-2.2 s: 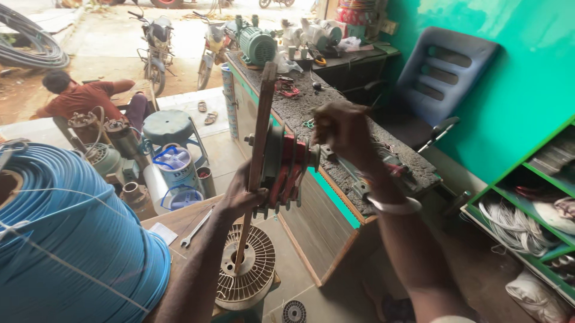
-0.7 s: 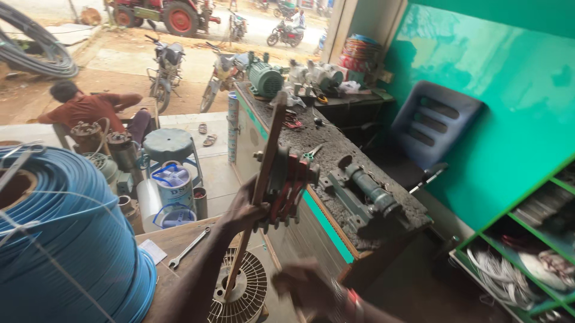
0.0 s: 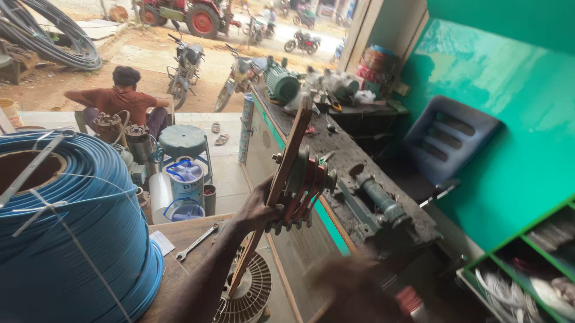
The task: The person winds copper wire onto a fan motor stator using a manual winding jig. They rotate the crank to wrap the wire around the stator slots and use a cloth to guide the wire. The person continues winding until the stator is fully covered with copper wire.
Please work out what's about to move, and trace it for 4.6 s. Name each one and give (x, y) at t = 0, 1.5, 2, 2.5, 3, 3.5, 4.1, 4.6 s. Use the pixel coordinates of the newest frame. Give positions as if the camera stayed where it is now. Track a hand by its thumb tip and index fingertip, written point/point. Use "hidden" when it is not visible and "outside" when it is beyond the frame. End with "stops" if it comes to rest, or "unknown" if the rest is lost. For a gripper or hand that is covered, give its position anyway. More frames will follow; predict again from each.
small brown cloth: hidden (322, 164) (333, 159) (347, 153) (337, 202) (324, 262) (302, 281) (287, 295)
left hand: (281, 209)/(291, 178) (273, 216)/(284, 188) stops
right hand: (319, 271)/(323, 262) (304, 215)/(296, 205) (324, 172)/(326, 169) (349, 160)/(351, 157) (345, 196)/(344, 198) (332, 261)/(325, 255) (332, 279)/(326, 273) (296, 287)/(293, 290)

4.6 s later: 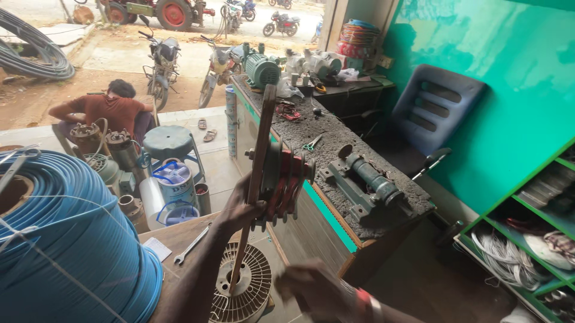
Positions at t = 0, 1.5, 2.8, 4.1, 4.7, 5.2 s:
wooden winding jig with green stepped formers and copper coils: (275, 181) (277, 183) (276, 189) (247, 177) (195, 237) outside
small brown cloth: (284, 287) (313, 146) hidden (317, 223) (278, 243) (219, 228)
left hand: (264, 206)/(272, 179) (262, 209)/(270, 177) (263, 212)/(270, 182) (239, 207)/(228, 176) (197, 270)/(196, 243) outside/(172, 308)
right hand: (292, 278)/(290, 281) (308, 147)/(314, 151) (311, 182)/(307, 183) (329, 218)/(322, 209) (278, 228)/(270, 228) (209, 225)/(205, 225)

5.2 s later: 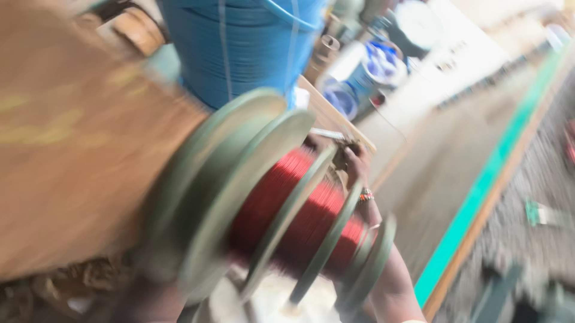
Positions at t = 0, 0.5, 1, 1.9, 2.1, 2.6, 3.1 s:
wooden winding jig with green stepped formers and copper coils: (247, 206) (172, 238) (162, 234) (229, 202) (241, 182) (228, 195) (224, 185)
small brown cloth: (344, 151) (312, 139) stops
blue-handled cutting pliers: hidden hidden (351, 158) (404, 208) (411, 199) (408, 203) (397, 197)
left hand: (239, 185)/(244, 158) (209, 208)/(186, 189) (208, 214)/(176, 200) (269, 194)/(231, 173) (276, 190)/(241, 163) (269, 194)/(231, 168) (262, 188)/(227, 169)
right hand: (341, 139)/(339, 135) (339, 158)/(334, 136) (347, 169)/(347, 166) (454, 215)/(399, 224) (458, 209)/(405, 214) (452, 216)/(406, 218) (426, 221)/(407, 207)

